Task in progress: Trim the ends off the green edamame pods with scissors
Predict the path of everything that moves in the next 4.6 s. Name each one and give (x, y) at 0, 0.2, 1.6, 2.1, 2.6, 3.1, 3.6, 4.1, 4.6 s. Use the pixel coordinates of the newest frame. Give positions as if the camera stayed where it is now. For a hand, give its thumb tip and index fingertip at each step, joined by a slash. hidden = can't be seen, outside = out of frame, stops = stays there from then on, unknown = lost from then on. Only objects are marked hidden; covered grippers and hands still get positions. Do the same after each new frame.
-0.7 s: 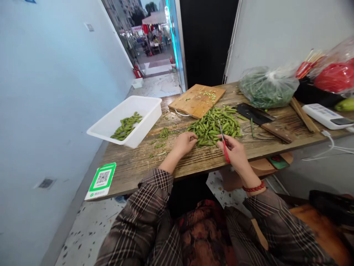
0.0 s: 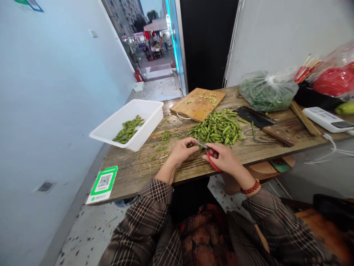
red-handled scissors: (209, 152) (207, 152) (206, 152) (222, 143) (227, 141) (211, 150) (206, 152) (205, 152) (209, 150)
green edamame pod: hidden hidden hidden hidden (202, 144) (194, 141) (193, 145) (190, 144) (191, 140)
left hand: (201, 148)/(200, 145) (200, 147)/(199, 146) (196, 142)/(195, 143) (194, 137)/(191, 139) (202, 147)/(203, 147) (198, 143)/(198, 142) (201, 148)/(201, 147) (201, 147)/(199, 147) (193, 139)/(190, 139)
right hand: (203, 157)/(204, 147) (202, 156)/(203, 147) (202, 156)/(202, 147) (215, 144)/(215, 138) (222, 140)/(219, 136) (207, 155)/(207, 146) (202, 158)/(201, 147) (202, 157)/(201, 148) (203, 155)/(204, 145)

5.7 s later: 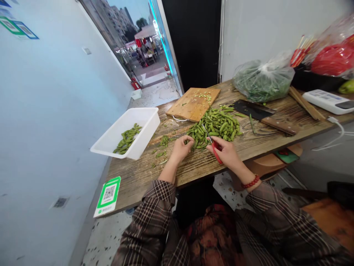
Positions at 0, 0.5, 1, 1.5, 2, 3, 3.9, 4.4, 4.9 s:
red-handled scissors: (212, 145) (209, 149) (205, 150) (205, 150) (205, 150) (216, 142) (210, 146) (205, 150) (205, 151)
right hand: (207, 148)/(206, 139) (203, 152)/(204, 142) (200, 156)/(200, 146) (201, 155)/(201, 146) (201, 156)/(201, 145) (209, 144)/(208, 138) (205, 149)/(205, 140) (201, 156)/(200, 145) (202, 156)/(200, 146)

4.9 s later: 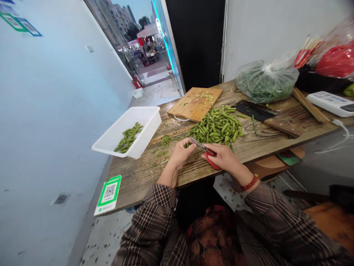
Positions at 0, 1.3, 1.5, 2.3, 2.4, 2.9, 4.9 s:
red-handled scissors: (206, 151) (205, 151) (206, 151) (221, 140) (221, 141) (220, 141) hidden
left hand: (197, 144)/(194, 145) (195, 145)/(194, 142) (194, 147)/(192, 144) (180, 129)/(182, 126) (190, 130)/(192, 127) (192, 144)/(193, 144) (188, 150)/(191, 148)
right hand: (203, 156)/(201, 146) (202, 157)/(201, 147) (203, 156)/(201, 146) (215, 142)/(213, 137) stops

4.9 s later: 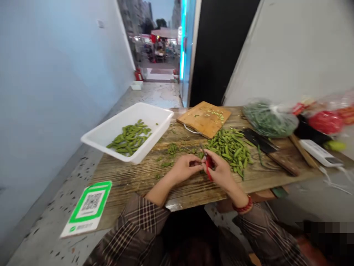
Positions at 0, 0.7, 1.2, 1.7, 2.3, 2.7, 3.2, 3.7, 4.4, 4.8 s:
red-handled scissors: hidden (213, 173) (210, 174) (217, 172) (215, 174) (214, 174) (221, 170) (218, 170) (216, 173) (215, 173)
green edamame pod: (198, 163) (201, 164) (201, 166) (198, 155) (203, 161) (201, 159) hidden hidden hidden hidden
left hand: (204, 167)/(206, 165) (207, 166)/(206, 166) (208, 168)/(205, 170) (201, 157)/(198, 157) (206, 161)/(202, 162) (202, 155)/(199, 157) (204, 162)/(201, 162) (204, 158)/(201, 155) (214, 168)/(212, 167) (211, 165)/(207, 165)

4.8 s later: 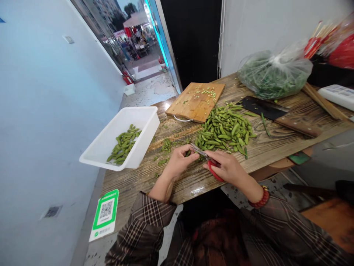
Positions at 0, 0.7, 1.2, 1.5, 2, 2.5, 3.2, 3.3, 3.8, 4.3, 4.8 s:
green edamame pod: (190, 152) (194, 148) (195, 148) (180, 147) hidden hidden hidden hidden hidden hidden hidden
green edamame pod: hidden hidden hidden hidden (195, 148) (192, 143) (191, 145) (188, 150) (188, 144) (196, 151) (195, 150)
left hand: (201, 155)/(198, 155) (195, 148)/(191, 148) (195, 147)/(193, 146) (182, 140)/(181, 142) (197, 150)/(195, 147) (192, 146)/(190, 147) (192, 146)/(191, 147) (198, 151)/(197, 149) (193, 146)/(190, 145) (202, 151)/(199, 150) (199, 149)/(195, 150)
right hand: (205, 166)/(202, 153) (205, 163)/(205, 149) (206, 164)/(205, 152) (209, 159)/(209, 148) (208, 160)/(207, 149) (207, 160)/(207, 147) (206, 163)/(206, 151) (206, 164)/(205, 151) (206, 161)/(206, 149) (205, 164)/(204, 151) (206, 164)/(205, 152)

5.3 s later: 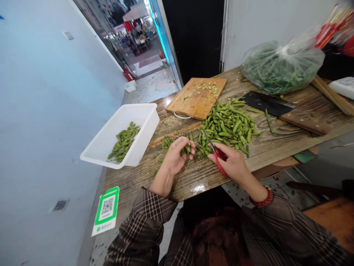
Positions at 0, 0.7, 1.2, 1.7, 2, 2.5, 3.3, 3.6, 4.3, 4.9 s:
red-handled scissors: (215, 153) (214, 154) (210, 156) (212, 154) (210, 154) (210, 156) (225, 145) (225, 146) (211, 155) (211, 154)
green edamame pod: hidden hidden hidden hidden hidden hidden (205, 152) (203, 150) (191, 150) (187, 147)
left hand: (191, 141)/(189, 145) (198, 148)/(198, 147) (199, 150)/(202, 151) (195, 146)/(194, 143) (193, 144)/(190, 142) (199, 149)/(195, 148) (205, 153)/(208, 150) (202, 150)/(205, 150) (199, 152)/(201, 152) (195, 148)/(194, 147)
right hand: (209, 156)/(210, 146) (208, 158)/(208, 147) (205, 163)/(204, 150) (206, 160)/(206, 147) (205, 160)/(205, 147) (205, 162)/(205, 150) (217, 147)/(216, 140) (216, 149)/(214, 141) (205, 163)/(204, 149) (206, 160)/(206, 148)

